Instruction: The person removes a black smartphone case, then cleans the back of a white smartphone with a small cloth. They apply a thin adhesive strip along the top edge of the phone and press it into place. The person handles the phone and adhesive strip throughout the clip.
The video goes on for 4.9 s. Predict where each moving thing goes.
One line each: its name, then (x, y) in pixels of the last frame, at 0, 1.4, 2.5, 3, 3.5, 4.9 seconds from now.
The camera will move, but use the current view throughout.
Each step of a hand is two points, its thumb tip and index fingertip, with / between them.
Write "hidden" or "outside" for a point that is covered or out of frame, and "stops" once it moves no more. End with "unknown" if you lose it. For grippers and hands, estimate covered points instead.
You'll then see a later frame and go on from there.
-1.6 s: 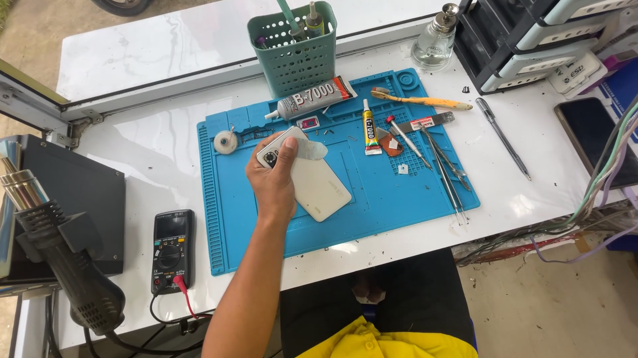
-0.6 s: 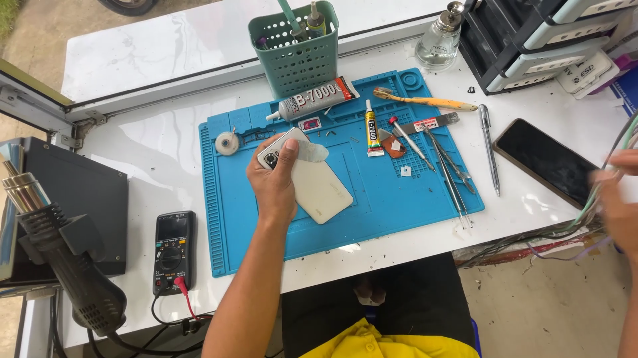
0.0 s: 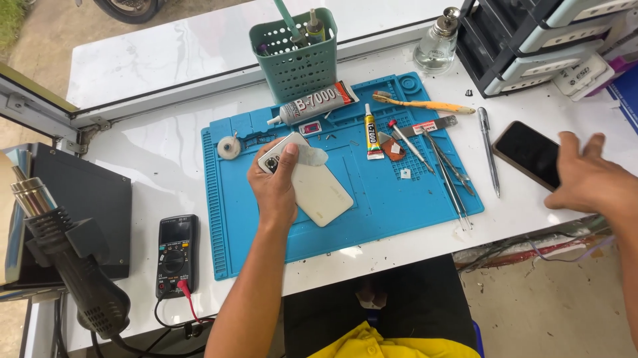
black smartphone: (542, 162) (519, 152) stops
right hand: (550, 202)/(571, 136) (498, 159)/(555, 119) (511, 186)/(563, 141) (511, 188)/(564, 133) stops

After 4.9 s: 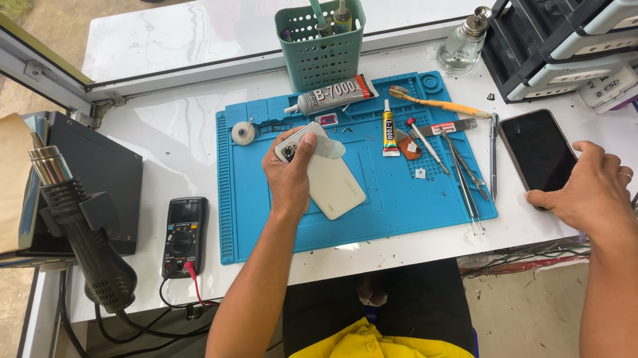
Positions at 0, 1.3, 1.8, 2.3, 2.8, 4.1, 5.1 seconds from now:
translucent gray plastic pry card: (329, 147) (329, 148) (329, 148) (329, 148) (335, 150) (342, 135) (340, 137)
left hand: (309, 139)/(305, 129) (310, 139)/(305, 129) (310, 139)/(306, 129) (310, 139)/(306, 130) (321, 139)/(316, 130) (330, 146)/(323, 136) (332, 149)/(323, 141)
right hand: (529, 196)/(584, 145) (529, 196)/(579, 149) (530, 195)/(576, 152) (528, 184)/(572, 144) (382, 164)/(373, 140) (348, 134)/(346, 149) (339, 135)/(342, 143)

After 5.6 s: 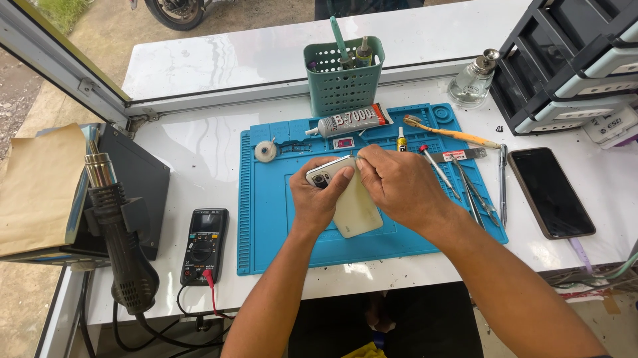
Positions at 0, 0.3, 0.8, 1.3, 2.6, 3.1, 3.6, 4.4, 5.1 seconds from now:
translucent gray plastic pry card: (360, 159) (360, 160) (361, 161) hidden (359, 163) (386, 161) stops
right hand: (356, 160)/(361, 166) (358, 160)/(361, 166) (360, 162)/(361, 170) (360, 159)/(360, 167) (359, 166)/(362, 177) (381, 161)/(369, 165) (375, 162)/(364, 152) (381, 168)/(363, 165) (372, 162)/(363, 170)

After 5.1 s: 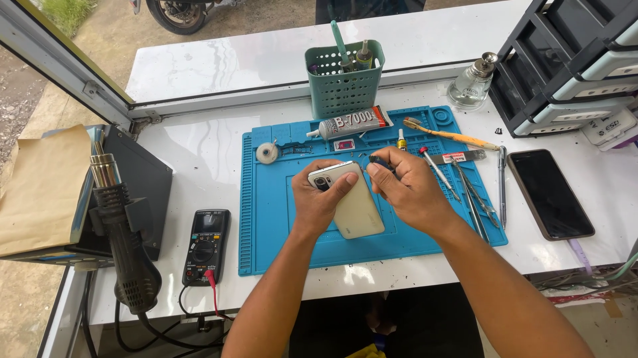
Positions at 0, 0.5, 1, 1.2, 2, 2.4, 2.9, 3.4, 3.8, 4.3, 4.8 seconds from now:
translucent gray plastic pry card: (384, 164) (387, 176) (394, 175) (402, 172) (385, 175) (385, 176) (381, 181) (384, 190) stops
right hand: (373, 163)/(363, 171) (379, 165)/(363, 152) (377, 172)/(378, 172) (380, 171)/(378, 169) (367, 173)/(363, 176) (368, 173)/(365, 177) (368, 173)/(366, 175) (366, 176)/(364, 181) stops

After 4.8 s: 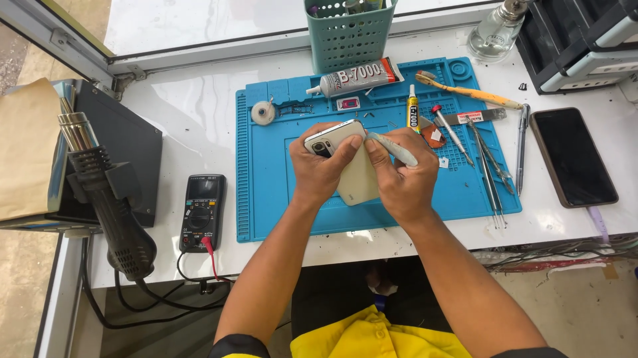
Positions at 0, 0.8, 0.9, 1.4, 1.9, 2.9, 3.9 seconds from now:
translucent gray plastic pry card: (396, 150) (402, 166) (401, 169) (399, 167) (407, 163) (452, 186) (452, 186)
thin amber plastic pry pick: (433, 136) (433, 136) (433, 136) (433, 136) (433, 136) hidden (386, 133)
left hand: (358, 137)/(349, 129) (357, 135)/(350, 125) (358, 135)/(349, 126) (360, 139)/(351, 131) (364, 141)/(356, 132) (354, 134)/(347, 127) (362, 145)/(364, 127)
right hand: (371, 137)/(373, 145) (378, 154)/(380, 160) (378, 154)/(379, 160) (379, 150)/(376, 155) (382, 147)/(379, 151) (433, 140)/(436, 134) (390, 134)/(386, 140)

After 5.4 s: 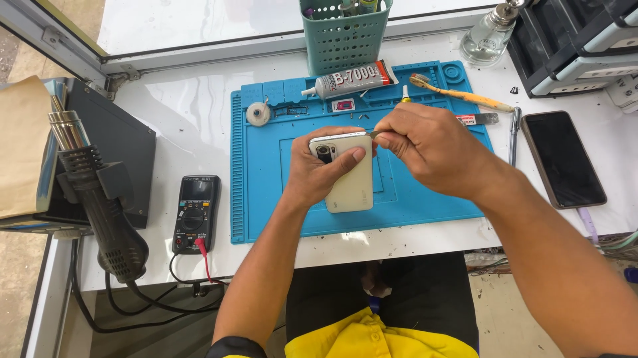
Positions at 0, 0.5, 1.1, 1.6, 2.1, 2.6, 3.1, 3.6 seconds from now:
white smartphone: (345, 170) (349, 175) (351, 176) stops
thin amber plastic pry pick: (374, 133) (379, 143) (380, 143) (379, 144) (381, 143) (383, 148) (386, 150) (393, 147)
left hand: (366, 153)/(363, 132) (369, 160)/(364, 139) (369, 160)/(363, 145) (371, 160)/(365, 145) (373, 162)/(366, 147) (375, 167)/(366, 150) stops
right hand: (378, 128)/(378, 141) (385, 127)/(385, 156) (390, 146)/(389, 150) (420, 140)/(394, 147) (398, 145)/(402, 156) (387, 148)/(401, 167) (387, 147)/(400, 171) (396, 150)/(398, 159)

